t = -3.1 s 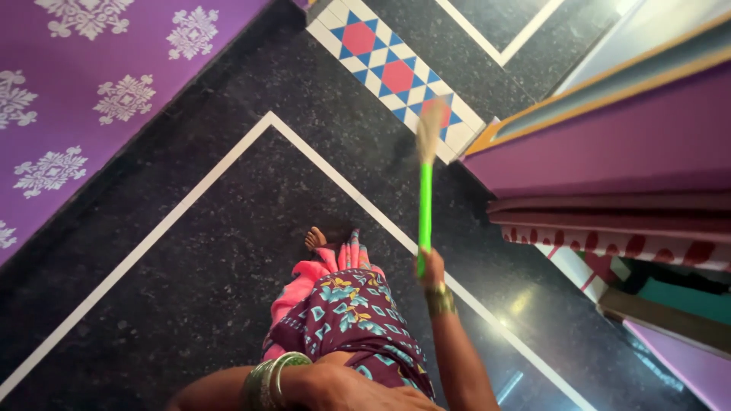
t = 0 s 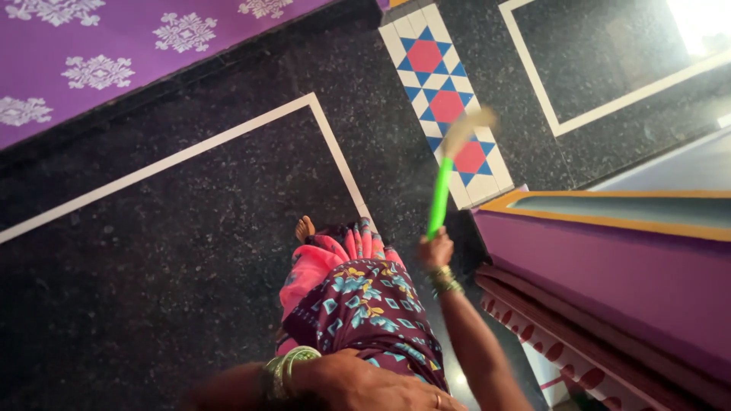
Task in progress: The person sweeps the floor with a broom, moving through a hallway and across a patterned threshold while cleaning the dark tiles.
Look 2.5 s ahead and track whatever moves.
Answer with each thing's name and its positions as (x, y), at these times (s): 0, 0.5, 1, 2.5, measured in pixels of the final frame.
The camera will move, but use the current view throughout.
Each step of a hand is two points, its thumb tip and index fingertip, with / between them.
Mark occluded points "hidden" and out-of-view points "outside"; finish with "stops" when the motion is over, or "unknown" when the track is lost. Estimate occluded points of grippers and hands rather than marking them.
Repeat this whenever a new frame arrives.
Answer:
grass broom with green handle: (445, 167) (330, 221) (470, 161) (338, 100)
right hand: (426, 236)/(434, 236) (381, 255)/(385, 247) (446, 208)/(451, 216) (371, 166)/(377, 160)

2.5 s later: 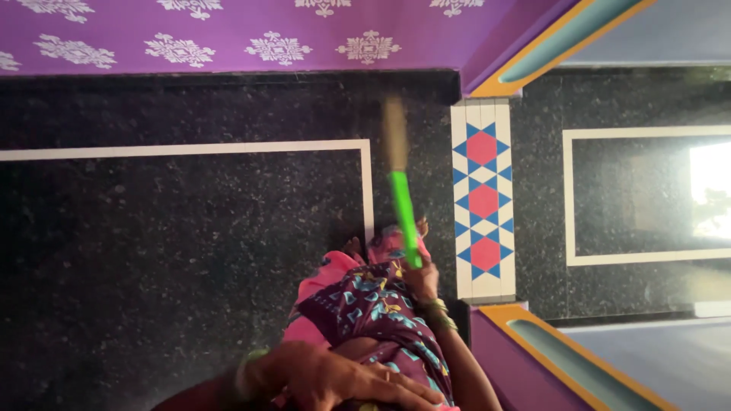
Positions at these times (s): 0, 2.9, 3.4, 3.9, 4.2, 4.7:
grass broom with green handle: (399, 179) (451, 157) (471, 183) (526, 164) (482, 179) (575, 236)
left hand: outside (529, 332)/(525, 348) (583, 301)/(572, 311) (629, 300)/(601, 312) (645, 312)/(611, 320) (659, 311)/(623, 317)
right hand: (405, 254)/(412, 248) (431, 220)/(430, 225) (487, 246)/(490, 239) (494, 229)/(504, 227) (496, 241)/(502, 239) (538, 272)/(542, 272)

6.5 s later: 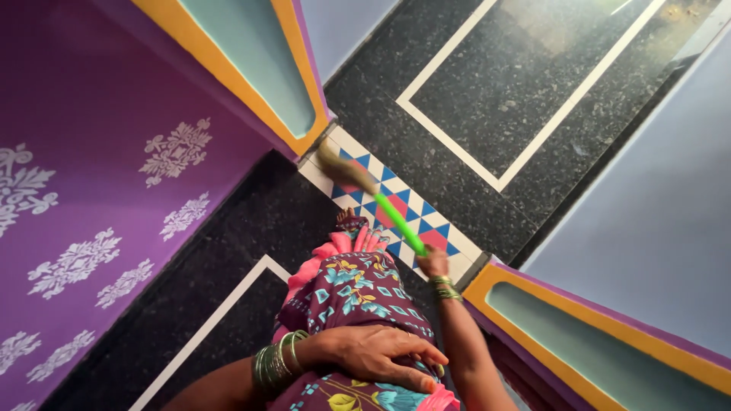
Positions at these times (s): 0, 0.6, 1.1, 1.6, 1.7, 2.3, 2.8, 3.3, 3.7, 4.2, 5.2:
grass broom with green handle: (380, 199) (421, 150) (402, 126) (371, 145) (360, 157) (472, 156) (386, 203) (517, 190) (425, 182) (491, 234) (497, 226)
left hand: (428, 387)/(440, 363) (423, 335)/(435, 324) (404, 303)/(419, 294) (398, 285)/(418, 283) (397, 285)/(415, 284) (400, 284)/(416, 284) (458, 310)/(468, 308) (480, 321)/(485, 318) (509, 338)/(509, 334) (536, 354)/(526, 347) (536, 273)/(520, 281)
right hand: (418, 256)/(423, 242) (408, 224)/(419, 218) (402, 175)/(409, 175) (390, 210)/(396, 203) (391, 220)/(396, 213) (437, 212)/(446, 209) (425, 266)/(431, 250) (486, 239)/(490, 238) (444, 257)/(453, 246) (496, 288)/(503, 284) (490, 277)/(496, 274)

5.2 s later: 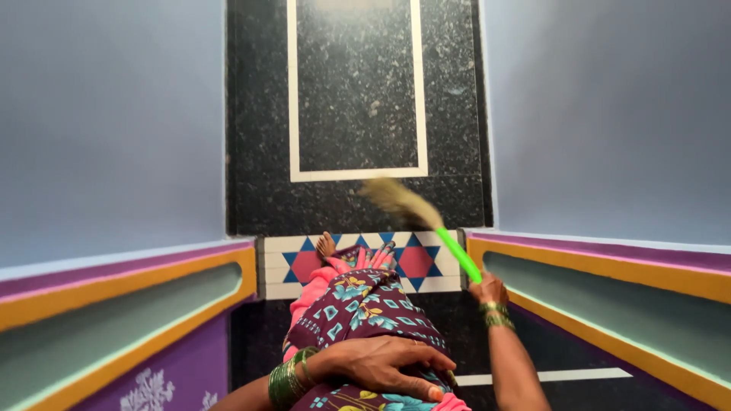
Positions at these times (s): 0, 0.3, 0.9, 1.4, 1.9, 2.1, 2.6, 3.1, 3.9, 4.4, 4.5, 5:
grass broom with green handle: (441, 231) (411, 180) (356, 223) (405, 170) (360, 245) (389, 251) (418, 328) (381, 406) (403, 283) (356, 262) (359, 231) (407, 198)
left hand: (436, 397)/(448, 372) (402, 371)/(422, 351) (344, 335)/(364, 341) (318, 326)/(347, 327) (303, 382)/(329, 383) outside outside outside outside (249, 385)/(286, 376) (246, 369)/(284, 363) (250, 318)/(286, 318)
right hand: (470, 279)/(473, 269) (412, 251)/(419, 243) (395, 269)/(400, 263) (389, 237)/(401, 230) (382, 305)/(386, 299) (391, 314)/(397, 310) outside outside (364, 370)/(368, 369) (345, 298)/(342, 310) (348, 267)/(345, 275) (357, 272)/(358, 275)

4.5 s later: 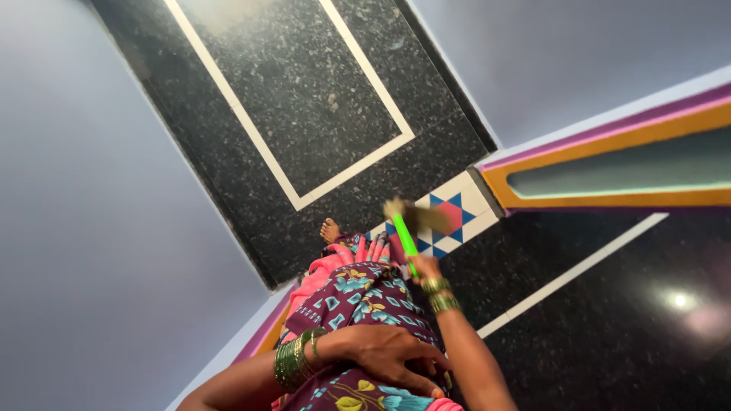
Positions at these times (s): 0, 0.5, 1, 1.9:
grass broom with green handle: (397, 219) (423, 166) (354, 180) (408, 157)
left hand: (433, 397)/(447, 372) (405, 353)/(422, 333) (381, 320)/(399, 302) (329, 243)/(341, 244)
right hand: (407, 255)/(408, 264) (418, 255)/(419, 257) (358, 218)/(361, 228) (398, 190)/(399, 194)

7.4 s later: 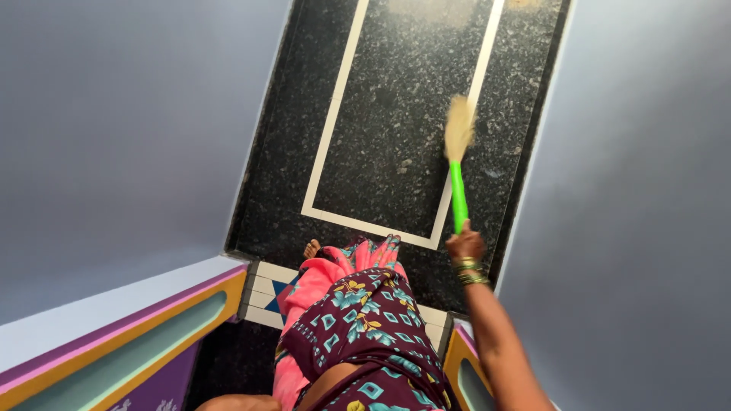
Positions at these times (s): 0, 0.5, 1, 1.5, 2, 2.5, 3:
grass broom with green handle: (456, 169) (331, 238) (409, 163) (282, 224) (340, 155) (303, 156) (274, 212)
right hand: (455, 238)/(464, 223) (387, 273)/(388, 261) (422, 219)/(428, 211) (348, 249)/(349, 237) (379, 201)/(384, 191) (355, 215)/(360, 202) (329, 215)/(332, 208)

